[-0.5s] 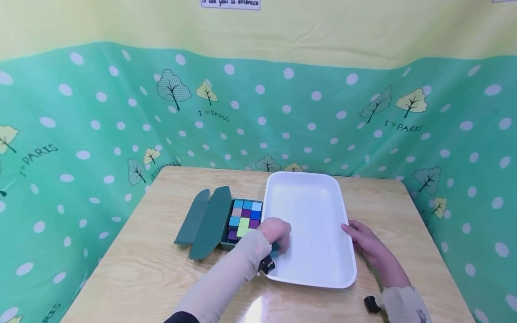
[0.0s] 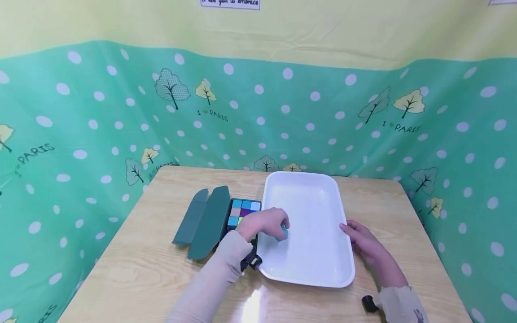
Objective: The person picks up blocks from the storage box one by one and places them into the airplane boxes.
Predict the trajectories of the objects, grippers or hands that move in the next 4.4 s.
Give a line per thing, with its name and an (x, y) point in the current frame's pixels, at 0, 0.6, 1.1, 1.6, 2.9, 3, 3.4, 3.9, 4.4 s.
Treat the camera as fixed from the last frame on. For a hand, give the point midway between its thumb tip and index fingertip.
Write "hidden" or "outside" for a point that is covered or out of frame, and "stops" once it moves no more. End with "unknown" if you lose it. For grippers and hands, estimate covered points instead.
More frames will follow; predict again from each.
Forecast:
teal block: (284, 232) (253, 220) (231, 224) (229, 228) (228, 233) stops
left hand: (283, 237) (250, 223) (227, 225) (226, 229) (228, 237) (229, 241) (239, 249) (232, 242) unknown
right hand: (339, 224) (340, 224) (340, 224) (339, 224) (340, 223) (341, 223) (342, 229) (347, 236) unknown

